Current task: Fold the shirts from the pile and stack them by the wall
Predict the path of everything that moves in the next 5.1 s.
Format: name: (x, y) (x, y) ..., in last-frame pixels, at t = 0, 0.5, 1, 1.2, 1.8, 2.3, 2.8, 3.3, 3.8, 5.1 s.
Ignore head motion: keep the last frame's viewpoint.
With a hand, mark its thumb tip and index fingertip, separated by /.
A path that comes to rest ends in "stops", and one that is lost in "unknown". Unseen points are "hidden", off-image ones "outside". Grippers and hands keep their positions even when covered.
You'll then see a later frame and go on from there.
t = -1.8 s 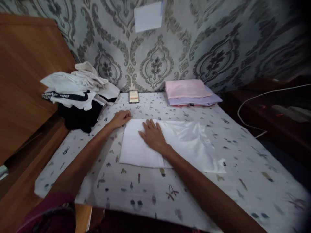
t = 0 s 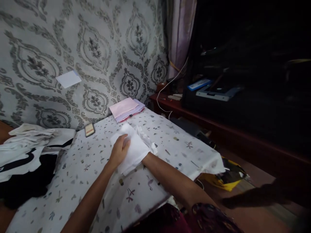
plain white shirt: (132, 149) (135, 144) (137, 143) (137, 143) (136, 143) (137, 145) (136, 147) (136, 148) (135, 147) (135, 145)
left hand: (130, 139)/(129, 135) (138, 136)/(136, 131) (144, 146)/(142, 140) (143, 163)/(140, 157) (133, 165)/(138, 167) (117, 135)/(117, 135) (131, 124)/(131, 126) (139, 123)/(137, 126) (134, 136)/(133, 130) (118, 129)/(117, 132)

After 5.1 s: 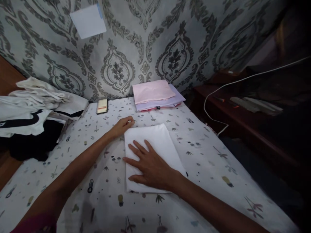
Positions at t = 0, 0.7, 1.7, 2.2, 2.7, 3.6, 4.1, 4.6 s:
plain white shirt: (153, 157) (150, 158) (152, 159) (143, 162) (144, 150) (152, 93) (152, 91) (153, 90)
left hand: (135, 122)/(132, 125) (124, 191)/(119, 193) (126, 179)/(121, 175) (112, 166)/(115, 162) (128, 156)/(126, 141) (142, 92)/(138, 89) (120, 121)/(120, 114) (34, 150)/(38, 143)
right hand: (129, 179)/(123, 158) (128, 152)/(125, 141) (144, 132)/(145, 127) (155, 141)/(158, 138) (160, 129)/(156, 127) (172, 89)/(171, 87) unknown

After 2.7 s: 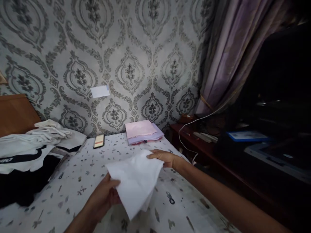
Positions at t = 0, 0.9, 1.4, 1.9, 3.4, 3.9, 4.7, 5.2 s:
plain white shirt: (136, 180) (140, 130) stops
black shirt: (27, 184) (27, 184) (27, 184) (29, 176) (32, 180) (32, 180) (32, 180) (29, 177)
white shirt with black printed stripe: (23, 152) (23, 152) (23, 152) (23, 152) (29, 136) (49, 128) (37, 132) (31, 133)
left hand: (123, 181)/(121, 170) (133, 130)/(130, 127) (115, 154)/(116, 147) (23, 188)/(30, 179) (28, 144)/(26, 130) (47, 132)/(48, 123) (46, 142)/(50, 136) (40, 188)/(43, 182)
right hand: (146, 158)/(144, 157) (154, 128)/(154, 127) unknown

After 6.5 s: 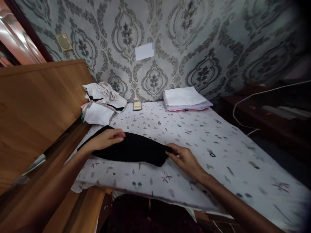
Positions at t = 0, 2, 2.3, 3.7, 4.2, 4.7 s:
black shirt: (127, 148) (146, 149) (146, 150) (150, 144) (150, 136) (148, 139)
left hand: (123, 142)/(123, 142) (108, 131)/(106, 129) (109, 131)/(109, 125) (122, 113)/(120, 114) (110, 130)/(108, 130) (104, 147)/(103, 143)
right hand: (166, 149)/(162, 151) (187, 124)/(186, 127) (188, 129)/(184, 124) unknown

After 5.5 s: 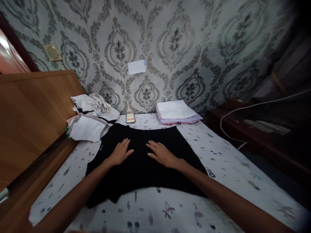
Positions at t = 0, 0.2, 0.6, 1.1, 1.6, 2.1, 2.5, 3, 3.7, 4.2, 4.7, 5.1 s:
black shirt: (142, 161) (144, 161) (147, 162) (145, 162) (151, 162) (149, 163) (148, 164) (145, 165) (147, 163) (151, 162) (146, 162) (144, 162)
left hand: (130, 149)/(128, 140) (114, 149)/(112, 141) (113, 131)/(113, 130) (114, 122)/(115, 122) (108, 151)/(109, 153) (102, 147)/(110, 141) (106, 139)/(108, 139) (108, 134)/(108, 137) (131, 143)/(133, 141) (117, 149)/(121, 147) (102, 144)/(105, 143) (104, 143)/(107, 140)
right hand: (150, 153)/(147, 145) (166, 147)/(163, 140) (176, 131)/(173, 129) (176, 130)/(172, 128) (183, 141)/(179, 140) (182, 140)/(178, 138) (180, 135)/(177, 134) (180, 129)/(176, 128) (185, 136)/(178, 134) (168, 136)/(163, 136) (118, 148)/(114, 147) (119, 136)/(116, 136)

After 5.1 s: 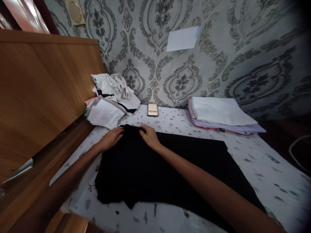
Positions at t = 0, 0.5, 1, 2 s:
right hand: (141, 131)/(137, 129) (140, 144)/(134, 145) (144, 144)/(139, 137) (160, 139)/(157, 140)

